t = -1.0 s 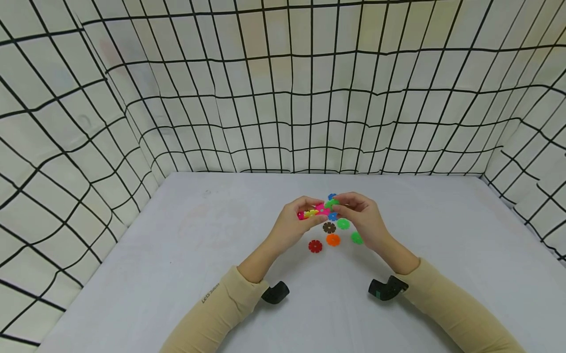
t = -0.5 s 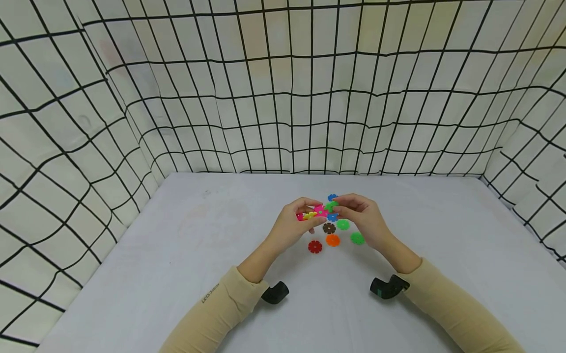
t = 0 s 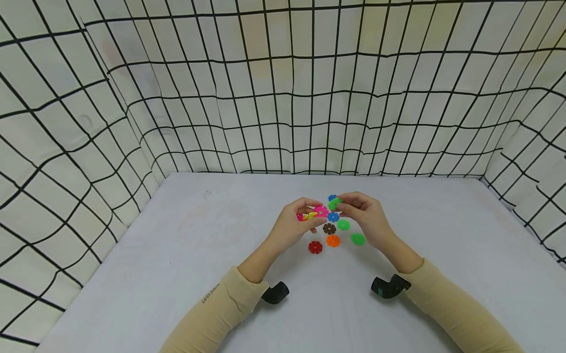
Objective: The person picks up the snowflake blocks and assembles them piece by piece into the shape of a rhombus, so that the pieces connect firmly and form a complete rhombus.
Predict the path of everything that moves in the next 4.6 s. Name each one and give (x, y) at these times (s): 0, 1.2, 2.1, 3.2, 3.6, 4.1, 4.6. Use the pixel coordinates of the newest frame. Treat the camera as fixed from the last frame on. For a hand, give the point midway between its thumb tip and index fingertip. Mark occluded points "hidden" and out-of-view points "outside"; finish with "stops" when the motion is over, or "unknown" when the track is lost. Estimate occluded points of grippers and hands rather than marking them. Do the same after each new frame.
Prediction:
green snowflake block: (334, 204) (333, 202) (331, 203) (329, 204) (323, 203) (318, 199) (313, 197)
left hand: (313, 212) (313, 210) (314, 210) (311, 210) (308, 209) (306, 205) (305, 203)
right hand: (326, 204) (326, 204) (324, 206) (322, 206) (325, 208) (330, 218) (330, 222)

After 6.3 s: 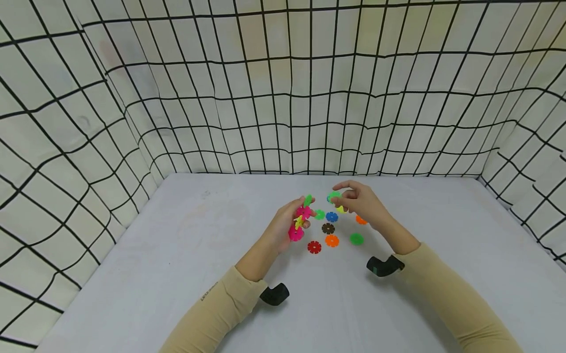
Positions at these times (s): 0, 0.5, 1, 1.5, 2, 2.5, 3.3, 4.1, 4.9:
green snowflake block: (308, 201) (309, 202) (313, 204) (315, 206) (316, 210) stops
light green snowflake block: (334, 196) (329, 193) (324, 195) (321, 198) (319, 201) stops
left hand: (299, 199) (301, 201) (304, 205) stops
right hand: (322, 195) (315, 191) (312, 190) (310, 193) (308, 196) (306, 198) (306, 198) (326, 190) (341, 193)

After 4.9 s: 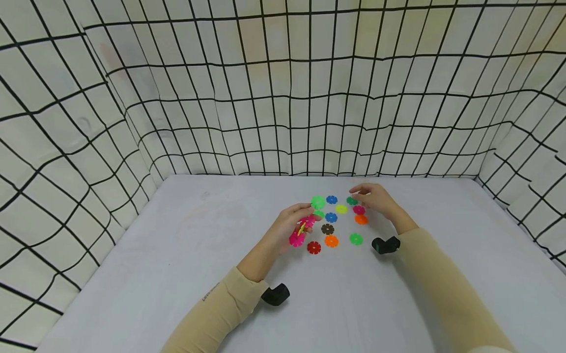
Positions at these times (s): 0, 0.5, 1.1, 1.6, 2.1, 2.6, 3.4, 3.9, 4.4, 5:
light green snowflake block: (318, 202) (318, 203) (319, 203) (319, 203) (321, 205) (321, 205) (325, 209) (329, 215) stops
dark green snowflake block: (352, 201) (351, 201) (351, 200) (353, 199) (353, 194) (343, 189) (332, 196) (332, 203) (334, 207) (335, 207)
left hand: (304, 208) (304, 208) (304, 209) (305, 209) (305, 207) (305, 206) (309, 209) (313, 214) stops
right hand: (340, 194) (339, 197) (341, 200) (342, 195) (342, 190) (334, 186) (324, 192) (323, 198) (324, 204) (325, 205)

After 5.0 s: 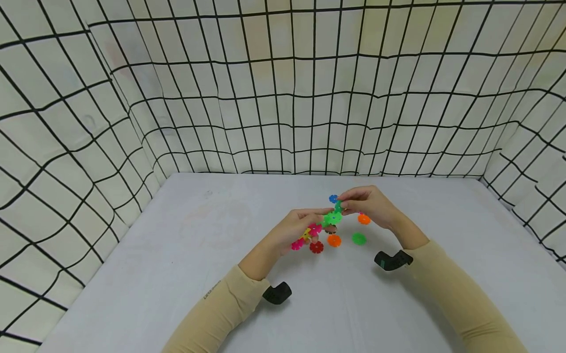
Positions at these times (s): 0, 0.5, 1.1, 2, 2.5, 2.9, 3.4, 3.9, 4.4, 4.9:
pink and yellow snowflake block assembly: (307, 235) (312, 223) stops
left hand: (318, 214) (323, 218) (326, 222) (327, 223) (325, 221) stops
right hand: (328, 204) (330, 202) (337, 206) (334, 208) (339, 205) (346, 211) (348, 226) (348, 235) stops

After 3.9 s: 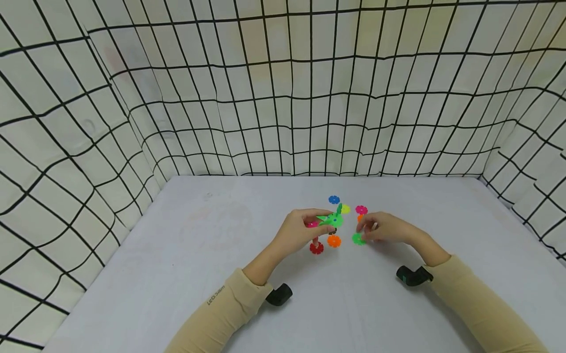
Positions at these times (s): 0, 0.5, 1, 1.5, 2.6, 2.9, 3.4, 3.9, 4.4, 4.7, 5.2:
light green snowflake block: (358, 238) (358, 238) (359, 236) (358, 218) (352, 199) (348, 200) (347, 202) (345, 203) stops
right hand: (348, 235) (347, 238) (347, 235) (346, 215) (341, 195) (338, 196) (337, 198) stops

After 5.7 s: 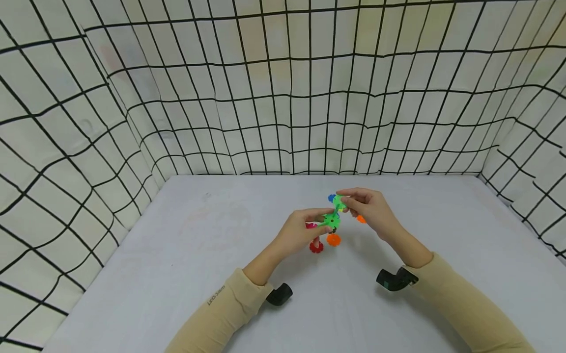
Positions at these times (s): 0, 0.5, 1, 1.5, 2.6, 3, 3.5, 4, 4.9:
pink and yellow snowflake block assembly: (310, 227) (306, 240) (305, 240) (303, 242) (293, 235) (292, 234) (293, 234) (294, 235) (293, 239)
green snowflake block: (322, 223) (323, 216) (319, 219) (319, 224) (309, 218) (306, 217) (307, 217) (308, 220) (309, 224)
light green snowflake block: (332, 221) (332, 219) (330, 218) (328, 220) (317, 212) (314, 210) (313, 210) (315, 213) (317, 218)
dark green snowflake block: (336, 210) (334, 209) (333, 208) (330, 210) (316, 202) (312, 200) (311, 199) (313, 203) (318, 208)
light green snowflake block: (339, 202) (336, 201) (333, 200) (331, 201) (317, 193) (313, 190) (311, 190) (313, 194) (319, 200)
light green snowflake block: hidden hidden hidden hidden (322, 215) (322, 215) (320, 213) (323, 207) (327, 194)
left hand: (323, 219) (320, 215) (313, 209) (313, 212) (301, 203) (298, 200) (298, 201) (300, 204) (304, 204)
right hand: (329, 197) (326, 196) (323, 193) (320, 195) (319, 194) (311, 208) (310, 212) (310, 212) (320, 190)

